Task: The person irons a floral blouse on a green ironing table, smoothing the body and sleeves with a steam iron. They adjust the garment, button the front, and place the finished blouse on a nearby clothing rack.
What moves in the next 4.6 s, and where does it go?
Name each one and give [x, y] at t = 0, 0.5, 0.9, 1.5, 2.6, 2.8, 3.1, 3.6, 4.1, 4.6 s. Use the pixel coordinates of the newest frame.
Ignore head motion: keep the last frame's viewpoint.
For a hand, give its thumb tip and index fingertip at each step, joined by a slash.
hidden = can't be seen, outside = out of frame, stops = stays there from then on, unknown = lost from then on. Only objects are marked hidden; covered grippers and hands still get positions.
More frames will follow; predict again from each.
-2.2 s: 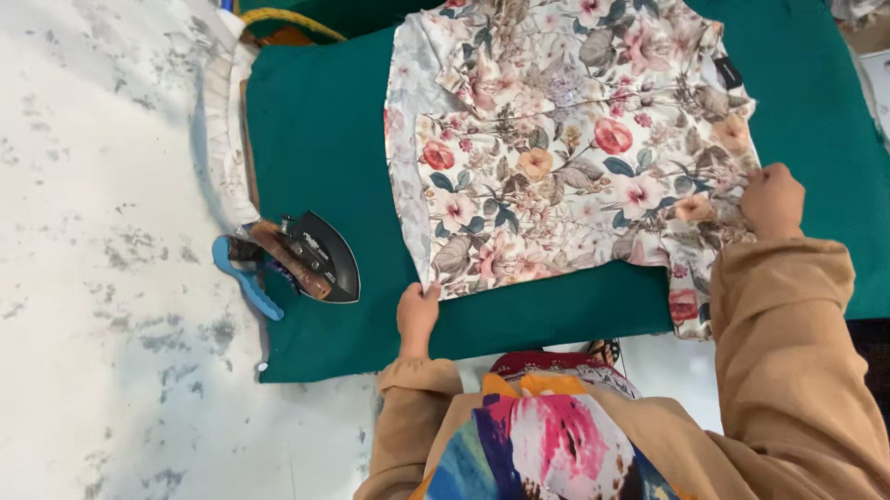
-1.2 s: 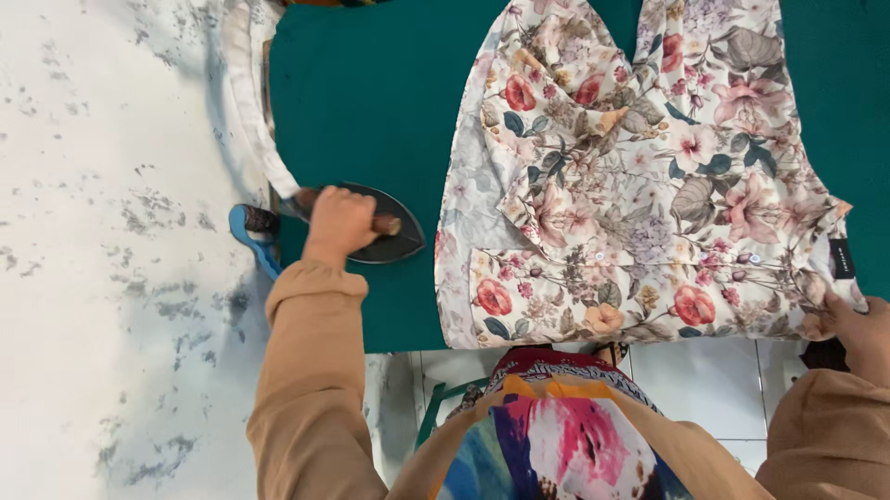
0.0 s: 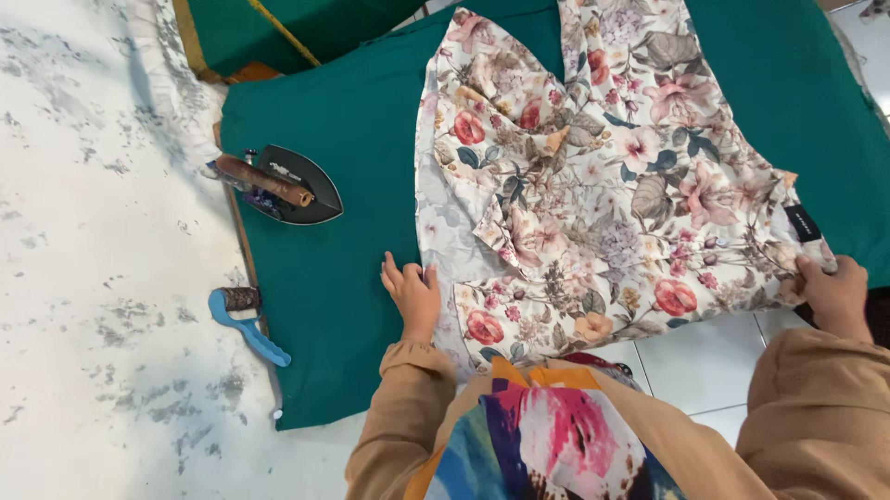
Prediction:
cream floral button-front blouse: [612, 222] [620, 272] [617, 265] [734, 358] [553, 200] [558, 205] [560, 196] [561, 188] [581, 221] [576, 223]
left hand: [433, 267]/[420, 272] [422, 329]/[419, 321] [460, 229]/[449, 237] outside [401, 118]/[390, 121] [405, 111]/[394, 124] [397, 102]/[385, 121] [407, 193]/[402, 195] [434, 271]/[420, 261] [464, 222]/[440, 197]
right hand: [796, 252]/[803, 262] [872, 308]/outside [685, 144]/[699, 134] outside/[857, 21] [605, 36]/outside [529, 117]/[538, 108] [546, 100]/[567, 90] [641, 114]/[642, 94] [714, 140]/[743, 137] [739, 130]/[759, 132]

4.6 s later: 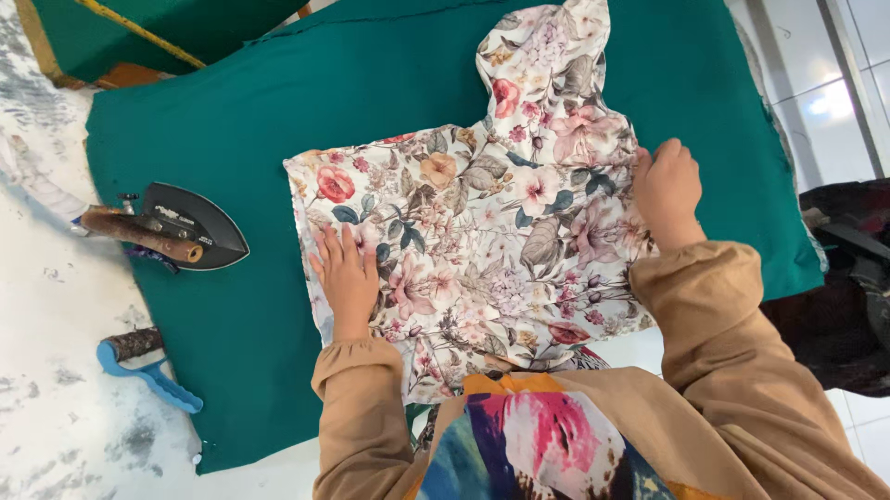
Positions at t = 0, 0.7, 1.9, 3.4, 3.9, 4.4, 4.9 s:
cream floral button-front blouse: [487, 250] [497, 256] [493, 217] [492, 222] [475, 240] stops
black steam iron with wooden handle: [181, 231] [181, 231] [182, 215] [330, 225] [260, 165] [171, 177] [171, 177]
left hand: [373, 251]/[346, 226] [376, 217]/[349, 188] [174, 218]/[169, 202] [333, 219]/[309, 208] [272, 181]/[245, 149] [296, 158]/[287, 153] [284, 142]/[288, 146]
right hand: [640, 152]/[658, 155] [679, 191]/[689, 156] [540, 190]/[544, 153] [534, 177]/[540, 158] [466, 128]/[478, 122] [462, 130]/[476, 122] [471, 116]/[482, 121]

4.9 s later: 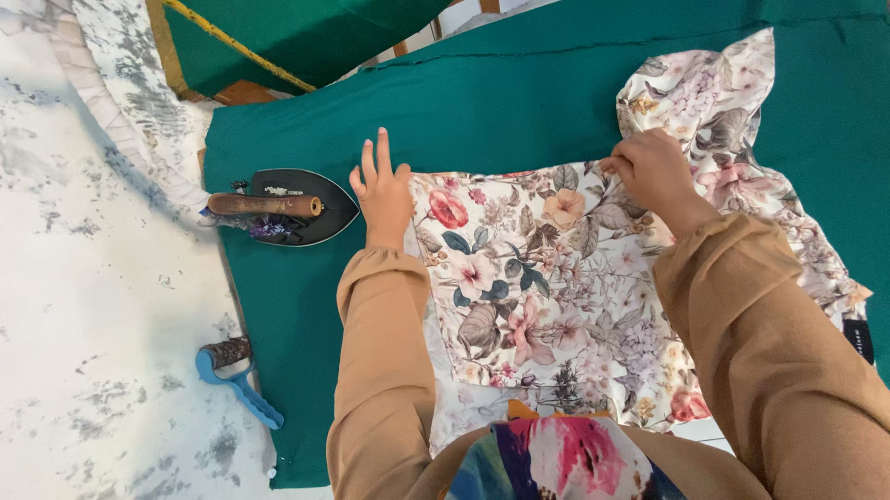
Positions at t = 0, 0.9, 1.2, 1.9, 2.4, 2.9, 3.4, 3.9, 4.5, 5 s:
cream floral button-front blouse: [591, 292] [587, 289] [580, 294] [588, 286] [622, 290] [636, 308] [659, 344] [725, 348] [654, 303] [636, 329]
black steam iron with wooden handle: [292, 207] [290, 208] [350, 226] [386, 193] [546, 158] [546, 270] [657, 266] [729, 267] [789, 290] [508, 320]
left hand: [398, 174]/[402, 178] [294, 211]/[291, 184] [385, 217]/[345, 191] [406, 200]/[412, 139] [561, 174]/[604, 109] [564, 292]/[591, 234] [687, 288]/[719, 222] [759, 289]/[808, 232] [819, 321]/[887, 269] [530, 349]/[537, 279]
right hand: [605, 161]/[616, 167] [601, 143]/[616, 142] [599, 144]/[614, 142] [604, 144]/[618, 142] [684, 122]/[703, 114] [758, 217]/[771, 220] [782, 228]/[788, 231] [801, 273]/[826, 287] outside [784, 329]/[801, 336]

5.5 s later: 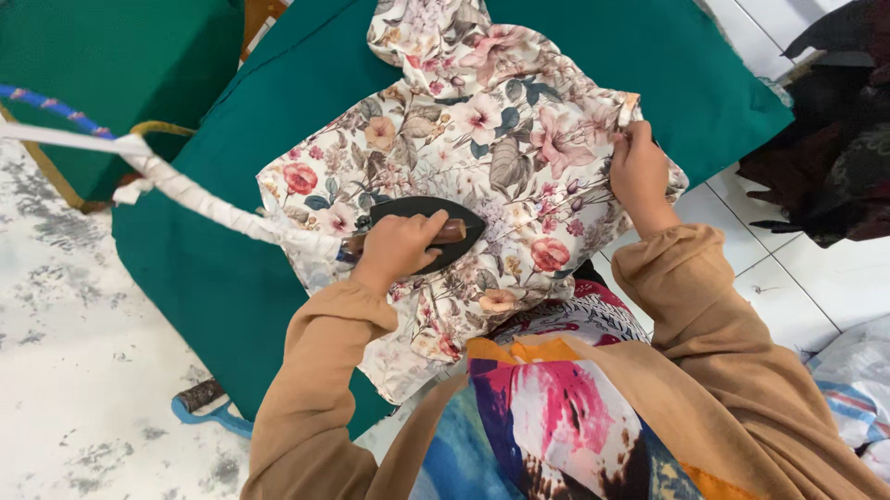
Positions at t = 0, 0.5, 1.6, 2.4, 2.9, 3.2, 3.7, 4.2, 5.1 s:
cream floral button-front blouse: [480, 187] [447, 167] [475, 192] [482, 178] [478, 182] [524, 114] [524, 114] [524, 114] [480, 145]
black steam iron with wooden handle: [417, 233] [523, 198] [233, 319] [219, 304] stops
left hand: [436, 256]/[442, 216] [545, 223]/[554, 168] [240, 314]/[202, 309] [354, 290]/[343, 270] [362, 276]/[350, 252] [374, 287]/[343, 267] [620, 187]/[610, 146] [740, 199]/[745, 143] [362, 394]/[339, 400]
right hand: [616, 134]/[627, 134] [608, 142]/[619, 143] [681, 200]/[688, 201] [451, 292]/[435, 279] [405, 327]/[382, 307] [470, 281]/[456, 263] unknown

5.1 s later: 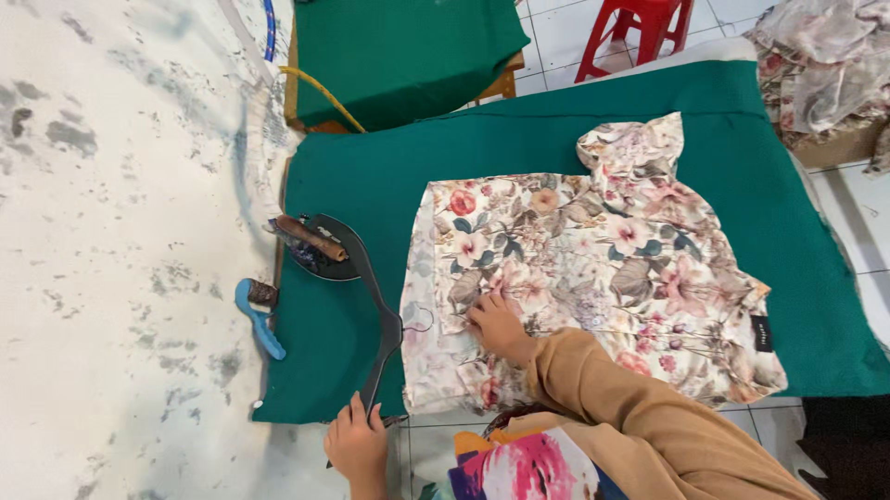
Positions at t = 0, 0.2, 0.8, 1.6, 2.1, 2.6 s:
cream floral button-front blouse: [591, 278] [598, 275] [587, 303] [548, 305] [666, 294] outside
black plastic clothes hanger: [389, 328] [412, 317] [524, 337] [689, 367] [853, 388] outside
left hand: [375, 401]/[355, 391] [379, 387]/[366, 367] [495, 419]/[504, 401] [441, 347]/[445, 334] [680, 432]/[686, 375] outside
right hand: [470, 328]/[469, 312] [490, 292]/[495, 294] [559, 351]/[556, 340] [748, 366]/[747, 363] outside unknown

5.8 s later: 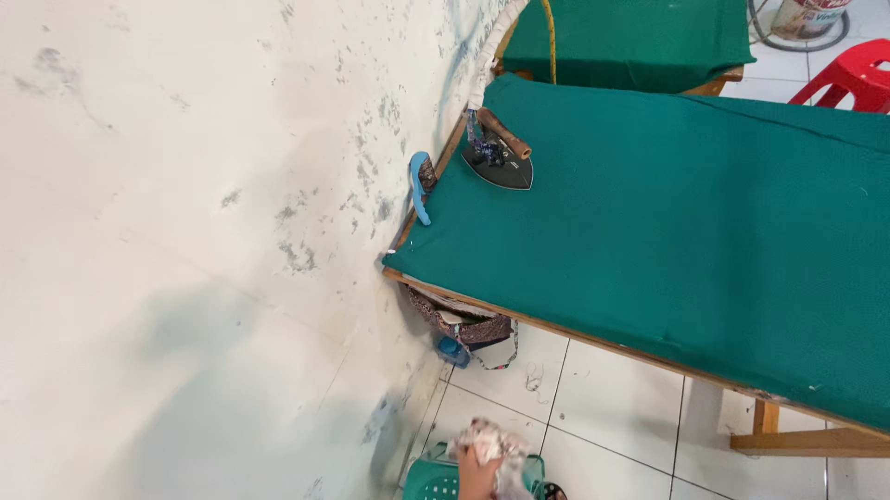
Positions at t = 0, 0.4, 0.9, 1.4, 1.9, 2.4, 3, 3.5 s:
black steam iron with wooden handle: [501, 153] [501, 153] [501, 153] [501, 153] [501, 153] [501, 153] [495, 182] [614, 218]
pale floral garment with gathered fabric: [494, 451] [651, 356] outside outside outside [666, 323] [641, 360] [644, 367]
left hand: [505, 445]/[478, 411] [619, 475]/[589, 409] outside/[744, 420] outside [551, 445]/[558, 439] [527, 190]/[524, 193] [489, 180]/[497, 175] [610, 252]/[615, 221]
right hand: [643, 477]/[650, 478] [749, 428]/[683, 353] [790, 495]/[760, 419] [760, 470]/[766, 459] outside [836, 234]/[854, 237] [788, 277]/[807, 283] [782, 279]/[794, 288]

